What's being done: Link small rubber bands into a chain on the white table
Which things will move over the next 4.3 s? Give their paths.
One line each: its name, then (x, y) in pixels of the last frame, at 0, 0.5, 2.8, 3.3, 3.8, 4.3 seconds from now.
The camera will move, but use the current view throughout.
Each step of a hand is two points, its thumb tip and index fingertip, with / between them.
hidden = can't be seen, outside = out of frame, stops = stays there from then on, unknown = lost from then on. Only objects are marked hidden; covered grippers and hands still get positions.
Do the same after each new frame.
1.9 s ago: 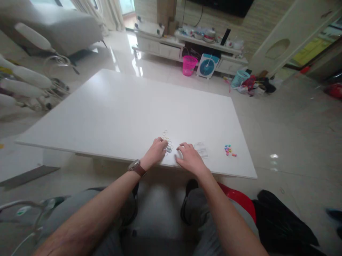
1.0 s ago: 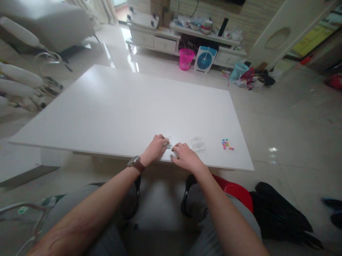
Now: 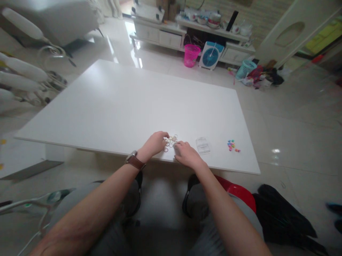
left hand: (165, 141)/(169, 140) (164, 145)/(167, 147) unknown
right hand: (177, 155)/(174, 148) (176, 149)/(174, 143) (178, 151)/(175, 151) (176, 148)/(176, 148) stops

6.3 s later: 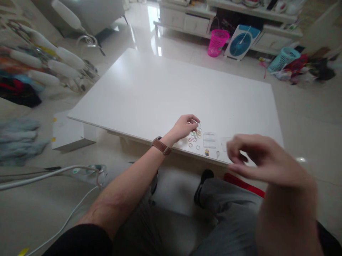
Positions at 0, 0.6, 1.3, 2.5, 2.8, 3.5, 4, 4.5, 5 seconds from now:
small rubber band chain: (197, 124) (200, 121) (203, 123) (197, 121) (197, 123) (202, 129) (196, 119) (195, 120) (193, 120)
left hand: (197, 126)/(199, 124) (199, 122)/(203, 120) (199, 124)/(206, 123) (197, 121)/(197, 120) (198, 122)/(197, 123) (205, 128)/(202, 127) (198, 117)/(195, 117) (197, 118)/(194, 117) (194, 120)/(194, 119)
right hand: (219, 160)/(225, 156) (192, 154)/(190, 151) (187, 153)/(189, 154) (199, 143)/(198, 145) (198, 144)/(197, 145) (203, 128)/(205, 131) (200, 134)/(198, 135) (193, 142)/(190, 141) (199, 131)/(197, 131)

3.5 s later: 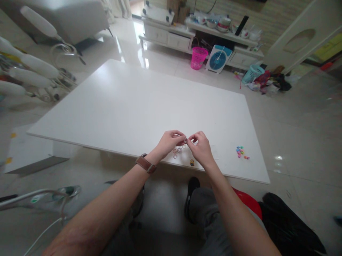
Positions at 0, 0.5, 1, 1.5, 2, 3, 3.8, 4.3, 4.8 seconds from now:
small rubber band chain: (186, 140) (179, 130) (178, 131) (177, 131) (182, 136) stops
left hand: (188, 138)/(186, 138) (181, 128)/(179, 128) (180, 129)/(177, 128) (177, 131)/(177, 130) (183, 137)/(183, 135) (188, 139)/(186, 137) (188, 137)/(185, 135) (184, 134)/(181, 132) (185, 135)/(183, 133)
right hand: (188, 139)/(189, 142) (186, 144)/(184, 145) (179, 152)/(176, 152) (184, 141)/(182, 142) (184, 137)/(188, 137) (186, 137)/(187, 138) (185, 135)/(187, 136) (186, 134)/(187, 136) (184, 136)/(187, 136)

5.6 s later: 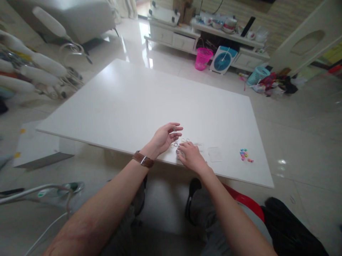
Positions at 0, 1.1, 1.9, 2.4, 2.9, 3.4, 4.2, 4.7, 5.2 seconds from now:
small rubber band chain: (177, 133) (180, 138) (186, 138) (184, 139) (187, 139) stops
left hand: (176, 127)/(178, 125) (180, 133)/(182, 131) (189, 139)/(189, 136) (185, 137)/(188, 135) (189, 139)/(191, 133) (190, 141)/(191, 136) (190, 139)/(187, 135) stops
right hand: (180, 153)/(177, 152) (188, 137)/(191, 137) (187, 138)/(189, 137) (186, 138)/(189, 135) (190, 138)/(193, 135) (188, 141)/(191, 138) (187, 141)/(188, 139) stops

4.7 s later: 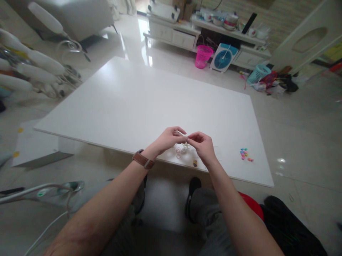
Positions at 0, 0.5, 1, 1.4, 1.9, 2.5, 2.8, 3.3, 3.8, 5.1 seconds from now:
small rubber band chain: (187, 139) (187, 139) (187, 139) (185, 135) (182, 132) (183, 133) (185, 135) stops
left hand: (189, 140)/(187, 136) (188, 139)/(185, 135) (189, 140)/(186, 135) (187, 136)/(184, 133) (184, 133)/(181, 130) (184, 134)/(181, 131) (187, 135)/(184, 133) (187, 136)/(184, 133) stops
right hand: (185, 139)/(188, 139) (185, 139)/(188, 139) (186, 139)/(189, 139) (188, 142)/(188, 143) (188, 148)/(188, 149) (188, 137)/(188, 138) (187, 138)/(186, 139) (188, 136)/(188, 135) (184, 138)/(185, 135) (184, 138)/(185, 137)

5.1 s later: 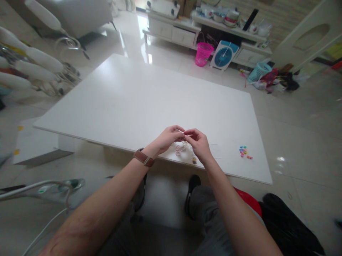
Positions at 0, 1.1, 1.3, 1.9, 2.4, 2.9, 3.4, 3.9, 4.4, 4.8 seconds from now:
small rubber band chain: (184, 134) (182, 133) (178, 130) (180, 129) (179, 129) (175, 125) (179, 129) (182, 133) (184, 134) (185, 136)
left hand: (185, 136)/(185, 133) (183, 133)/(183, 129) (179, 128)/(178, 125) (180, 129)/(180, 126) (180, 128)/(180, 125) (177, 123)/(176, 122) (180, 129)/(179, 126) (184, 134)/(185, 129) (185, 136)/(186, 130) (186, 137)/(185, 131)
right hand: (183, 136)/(184, 135) (189, 135)/(192, 134) unknown

